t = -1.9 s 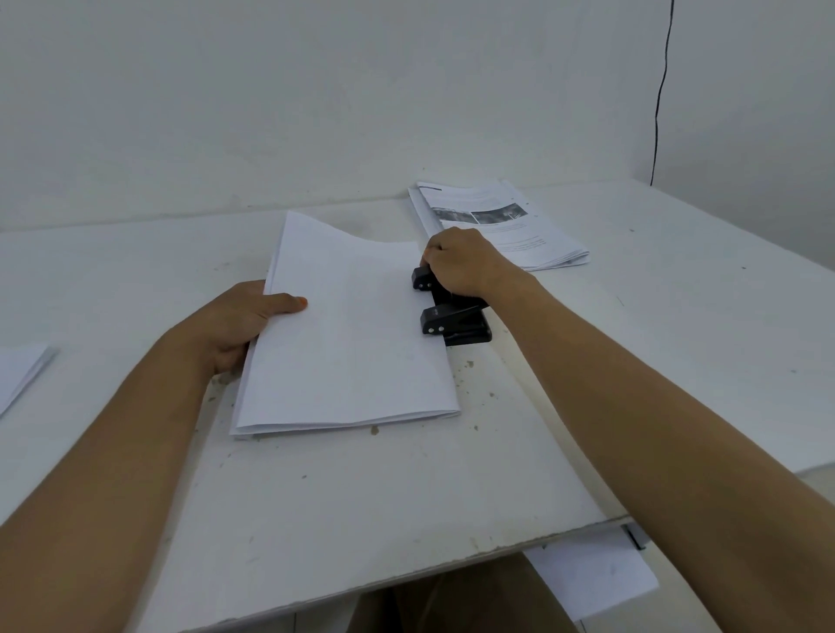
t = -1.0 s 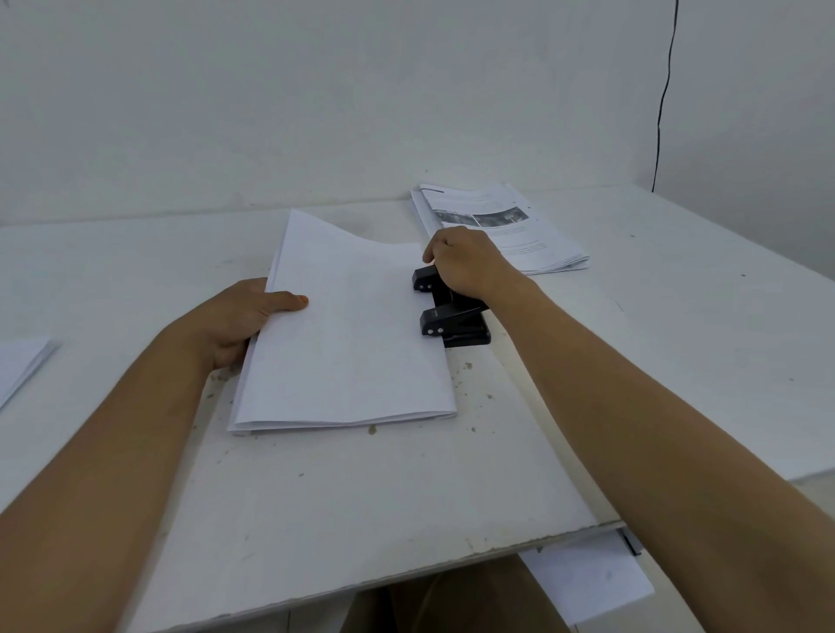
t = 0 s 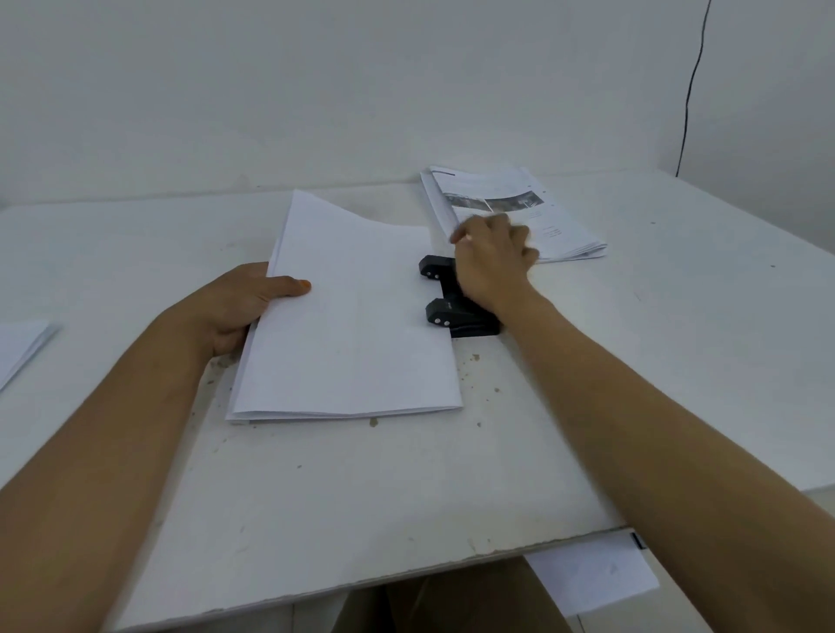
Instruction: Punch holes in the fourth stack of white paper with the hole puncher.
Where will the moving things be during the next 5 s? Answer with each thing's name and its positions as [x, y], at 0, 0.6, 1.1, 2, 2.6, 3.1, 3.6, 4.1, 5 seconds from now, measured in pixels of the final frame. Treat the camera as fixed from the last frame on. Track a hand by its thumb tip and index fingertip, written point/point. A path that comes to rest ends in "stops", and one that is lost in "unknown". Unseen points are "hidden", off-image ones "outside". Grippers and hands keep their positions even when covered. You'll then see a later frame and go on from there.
stack of white paper: [352, 313] [352, 315] [356, 317] [357, 320] [356, 321] [352, 316] [356, 319] [324, 296] [328, 189]
left hand: [310, 284]/[316, 285] [310, 285]/[313, 288] [306, 275]/[309, 281] [304, 283]/[308, 288] [306, 280]/[309, 285] [306, 280]/[309, 286] [302, 278]/[309, 280] [262, 263]/[273, 258] [244, 194]/[263, 191]
right hand: [473, 242]/[464, 236] [480, 242]/[469, 245] [477, 238]/[465, 238] [458, 241]/[443, 237] [471, 243]/[454, 244] [485, 248]/[477, 242] [467, 230]/[448, 231] [454, 233]/[447, 236] [401, 156]/[391, 167]

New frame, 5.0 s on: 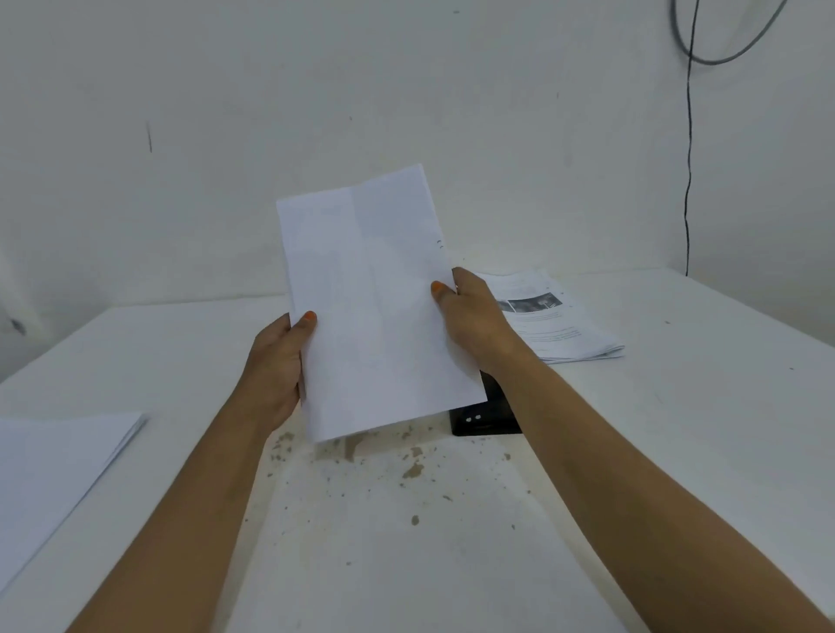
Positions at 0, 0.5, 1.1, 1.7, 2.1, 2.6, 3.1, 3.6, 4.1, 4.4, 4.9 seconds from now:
stack of white paper: [378, 307] [429, 251] [481, 267] [462, 261] [491, 261] [571, 282] [545, 306] [544, 308] [505, 309] stops
left hand: [313, 313]/[326, 309] [367, 257]/[375, 254] [432, 293]/[432, 284] [426, 291]/[425, 283] [448, 280]/[454, 288] [447, 311]/[467, 327] [457, 318]/[479, 339] [467, 322]/[491, 347] [465, 322]/[488, 350] [466, 323]/[487, 351] [469, 307]/[502, 318]
right hand: [438, 281]/[430, 287] [488, 282]/[480, 268] [548, 287]/[532, 286] [534, 303]/[536, 291] [552, 313]/[559, 300] [623, 328]/[625, 306] [606, 338]/[599, 326] [601, 340]/[596, 331] [611, 332]/[626, 322] [615, 340]/[621, 319] [621, 335]/[627, 328]

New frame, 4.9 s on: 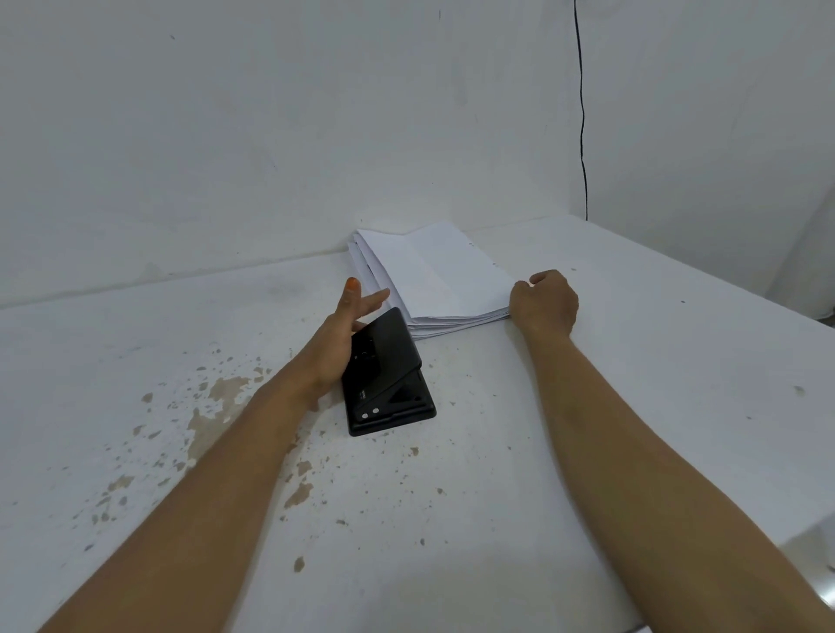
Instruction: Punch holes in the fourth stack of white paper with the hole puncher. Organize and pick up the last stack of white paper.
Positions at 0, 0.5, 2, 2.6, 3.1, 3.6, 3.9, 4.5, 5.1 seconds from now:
stack of white paper: hidden hidden outside outside outside outside outside outside [43, 206]
left hand: [350, 278]/[398, 286] [364, 282]/[405, 312] [341, 312]/[355, 318] [9, 458]/[42, 446] outside outside outside outside outside
right hand: [529, 289]/[534, 280] [523, 289]/[517, 271] [417, 263]/[406, 270] [122, 441]/[118, 445] outside outside outside [27, 366]/[73, 378] [206, 239]/[198, 229]

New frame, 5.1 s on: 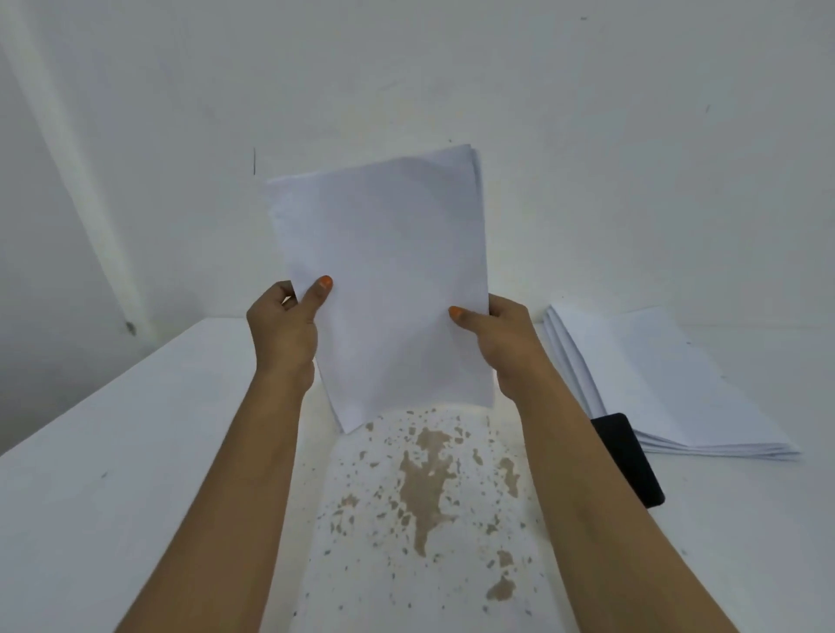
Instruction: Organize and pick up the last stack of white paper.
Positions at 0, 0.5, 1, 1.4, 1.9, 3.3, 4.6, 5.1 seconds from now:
stack of white paper: [391, 287] [400, 287] [401, 293] [410, 286] [417, 286] [409, 289] [402, 287] [409, 293]
left hand: [329, 280]/[321, 285] [341, 276]/[342, 267] [342, 281]/[348, 290] [358, 306]/[363, 296] [359, 315]/[368, 307] [357, 286]/[354, 272] [336, 312]/[324, 295] [344, 299]/[326, 285]
right hand: [453, 309]/[448, 299] [464, 294]/[462, 282] [468, 295]/[460, 286] [473, 306]/[465, 290] [478, 304]/[472, 292] [473, 286]/[481, 280] [515, 297]/[529, 281] [490, 304]/[492, 288]

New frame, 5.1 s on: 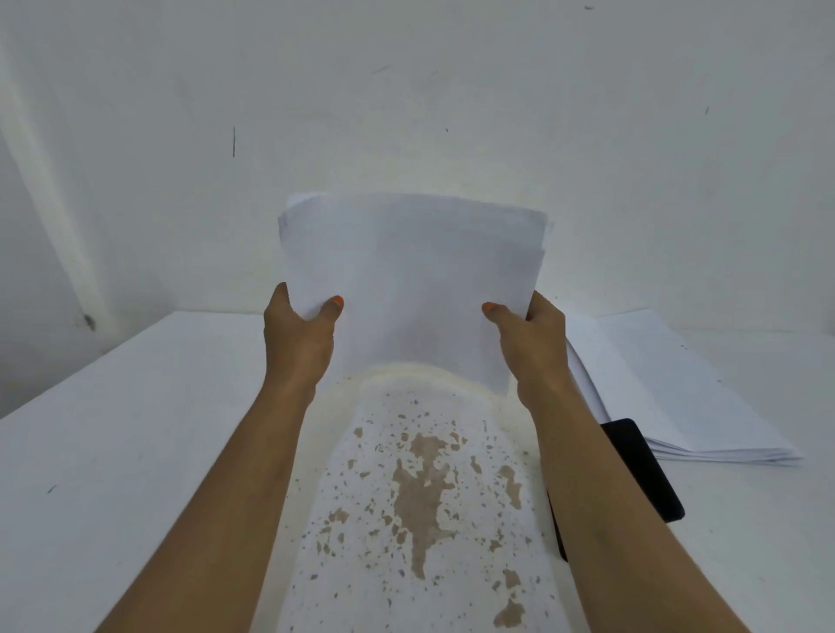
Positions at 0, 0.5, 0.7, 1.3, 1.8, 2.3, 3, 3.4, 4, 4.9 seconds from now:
stack of white paper: [412, 287] [413, 298] [415, 310] [408, 268] [417, 273] [410, 296] [424, 286] [436, 310] [401, 285] [430, 331]
left hand: [333, 293]/[313, 277] [324, 292]/[313, 284] [327, 305]/[323, 298] [333, 297]/[329, 277] [348, 313]/[350, 293] [330, 335]/[347, 320] [360, 339]/[373, 327] [332, 321]/[261, 309] [328, 296]/[338, 284] [358, 320]/[377, 324]
right hand: [491, 302]/[494, 285] [488, 289]/[512, 276] [500, 300]/[500, 283] [482, 300]/[467, 279] [480, 313]/[466, 290] [485, 328]/[503, 298] [468, 334]/[461, 321] [491, 343]/[475, 329] [473, 315]/[452, 290] [522, 294]/[502, 296]

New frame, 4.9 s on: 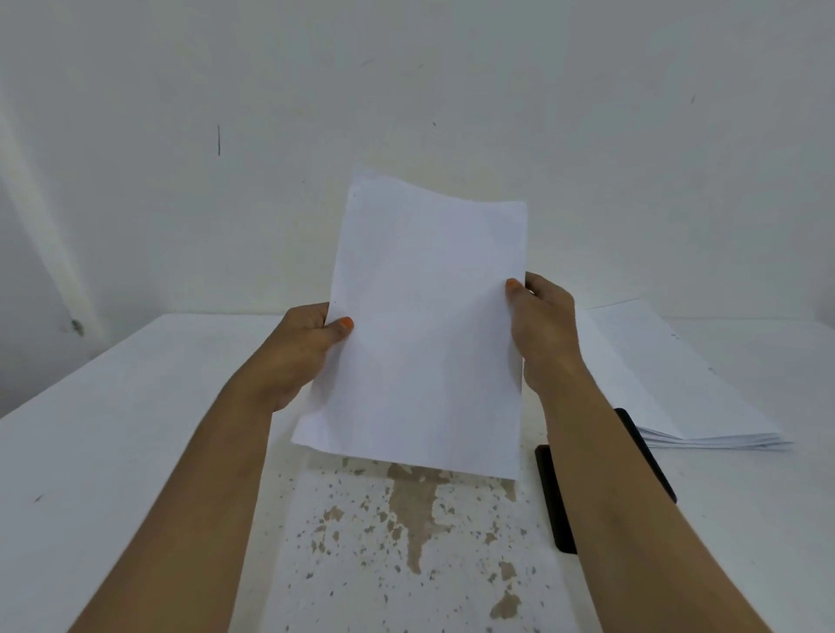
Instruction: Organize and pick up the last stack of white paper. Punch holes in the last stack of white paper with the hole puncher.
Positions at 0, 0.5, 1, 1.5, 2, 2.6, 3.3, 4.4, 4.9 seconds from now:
stack of white paper: [421, 326] [432, 352] [428, 375] [428, 338] [422, 294] [440, 369] [441, 433] [461, 462] [460, 463]
black hole puncher: [556, 496] [556, 496] [556, 496] [556, 496] [556, 496] [556, 496] [604, 478] stops
left hand: [348, 317]/[368, 321] [359, 335]/[376, 338] [362, 349]/[374, 355] [359, 325]/[377, 329] [349, 293]/[354, 285] [366, 374]/[370, 363] [366, 427]/[371, 423] [386, 447]/[395, 456] [386, 450]/[397, 460]
right hand: [512, 286]/[492, 289] [532, 278]/[524, 303] [561, 276]/[544, 273] [530, 279]/[514, 291] [522, 287]/[509, 301] [616, 350]/[594, 352] [620, 400]/[606, 415] [618, 409]/[609, 412] [623, 407]/[612, 410]

